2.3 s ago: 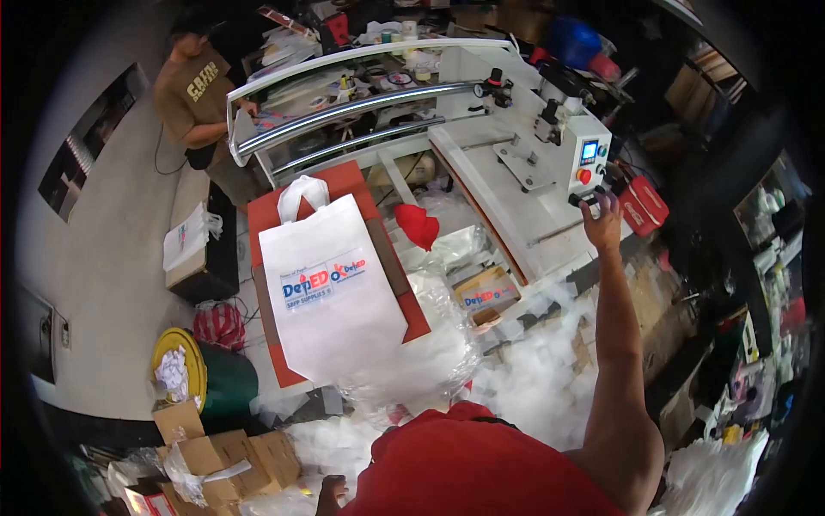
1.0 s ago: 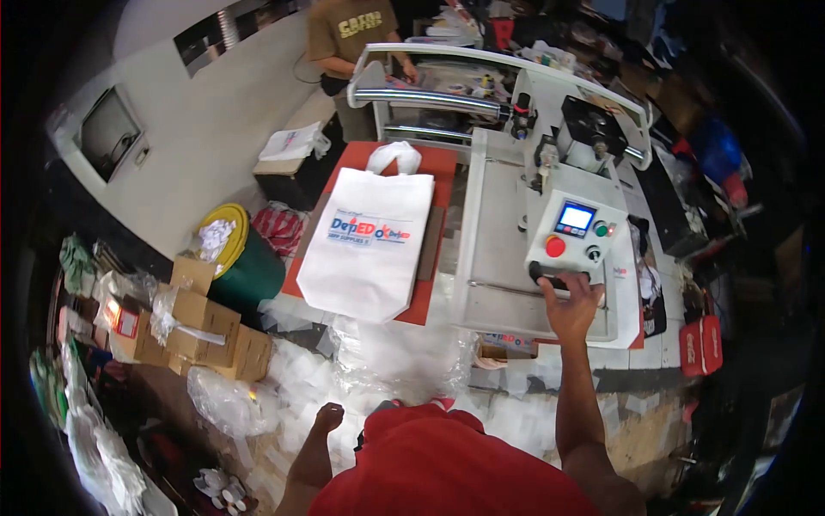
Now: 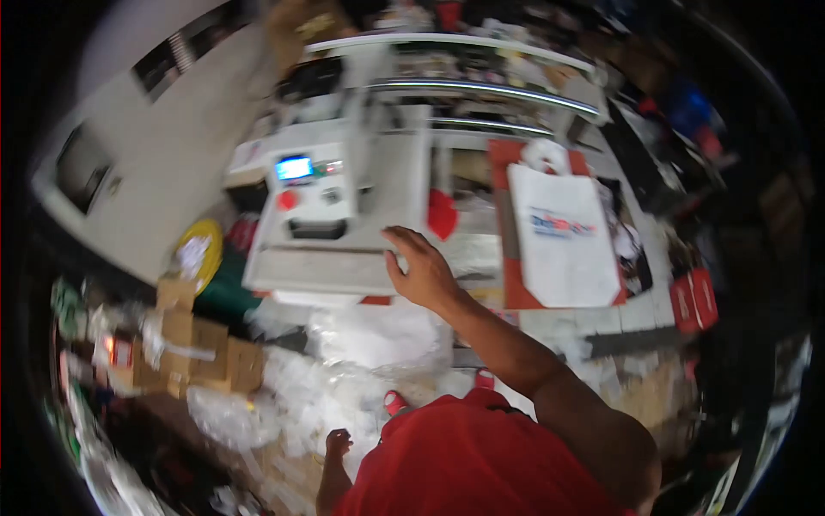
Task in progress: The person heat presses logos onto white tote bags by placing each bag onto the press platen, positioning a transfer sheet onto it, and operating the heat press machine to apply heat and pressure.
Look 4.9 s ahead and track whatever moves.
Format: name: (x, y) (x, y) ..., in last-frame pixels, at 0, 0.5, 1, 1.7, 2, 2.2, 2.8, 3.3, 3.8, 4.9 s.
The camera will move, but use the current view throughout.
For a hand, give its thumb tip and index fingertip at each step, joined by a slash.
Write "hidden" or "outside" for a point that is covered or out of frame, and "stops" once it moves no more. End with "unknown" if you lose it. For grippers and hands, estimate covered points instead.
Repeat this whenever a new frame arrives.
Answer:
clear transfer film: (563, 226) (565, 225) (545, 276) hidden hidden hidden hidden hidden hidden hidden
white tote bag: (380, 334) (380, 334) (380, 334) (390, 333) (408, 318) (408, 319) (548, 168) (565, 237) stops
left hand: (345, 428)/(349, 429) (412, 415)/(409, 411) (403, 427)/(403, 426) (321, 284)/(319, 288) (361, 359)/(357, 360) (372, 353)/(357, 356) (522, 108)/(498, 69) (535, 261)/(535, 240) (533, 270)/(528, 248) (421, 456)/(418, 450)
right hand: (389, 252)/(387, 228) (594, 214)/(594, 210) (561, 332)/(554, 326) (416, 317)/(432, 306) (438, 308)/(445, 305) (448, 311)/(452, 305) (636, 142)/(630, 127) (609, 265)/(609, 256) (607, 264)/(606, 251) (484, 322)/(491, 307)

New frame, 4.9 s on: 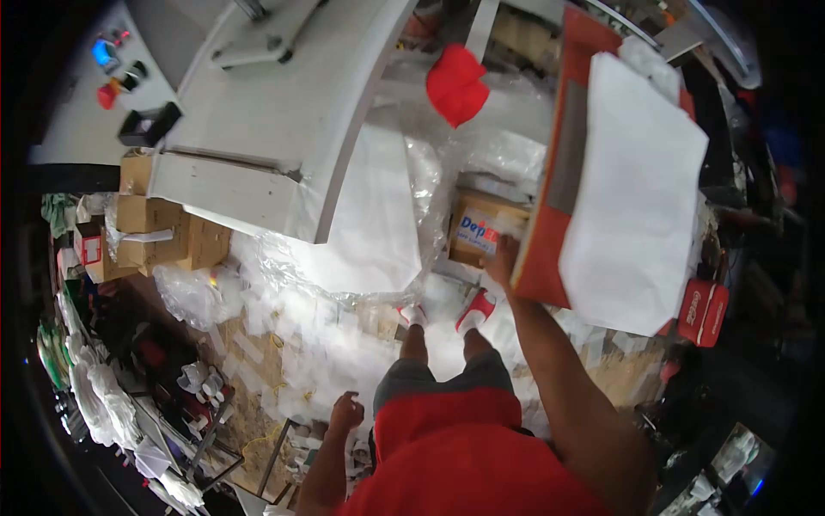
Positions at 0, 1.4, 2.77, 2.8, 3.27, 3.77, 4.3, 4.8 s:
DepED logo transfer sheet: (481, 232) (661, 251) (652, 202) (651, 202) (647, 197) (652, 200) (650, 194) (650, 194)
left hand: (356, 400)/(356, 391) (629, 189)/(629, 172) (615, 226)/(623, 185) (615, 226)/(623, 185) unknown
right hand: (480, 254)/(496, 236) (725, 289)/(742, 276) (675, 256)/(686, 231) (675, 256)/(686, 231) (674, 255)/(686, 230) (675, 255)/(688, 230) (711, 284)/(715, 271) (200, 181)/(181, 166)

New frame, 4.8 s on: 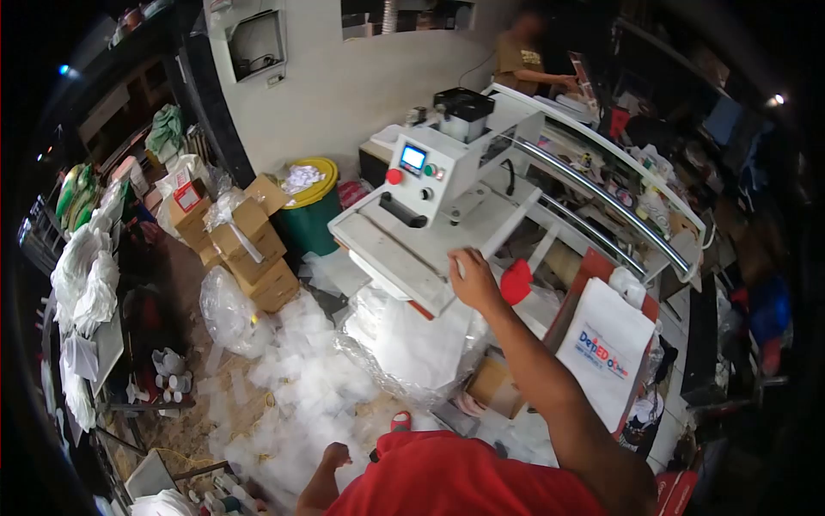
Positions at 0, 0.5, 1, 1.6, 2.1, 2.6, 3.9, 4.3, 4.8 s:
white sliding heat press head: (432, 213) (436, 203) (506, 245) (609, 321) (626, 328) (624, 333) stops
left hand: (347, 458)/(344, 456) (337, 443)/(337, 443) (346, 429)/(347, 427) (388, 396)/(387, 395) (434, 271)/(435, 270) (448, 230)/(454, 230) (378, 269)/(376, 271) (387, 227)/(396, 214) (387, 223)/(396, 214)
right hand: (454, 259)/(453, 250) (403, 217)/(403, 211) (476, 274)/(490, 274) (586, 355)/(598, 356) (611, 374)/(620, 365) (616, 375)/(622, 371) (616, 371)/(621, 366) (618, 373)/(623, 368) (621, 378)/(627, 373)

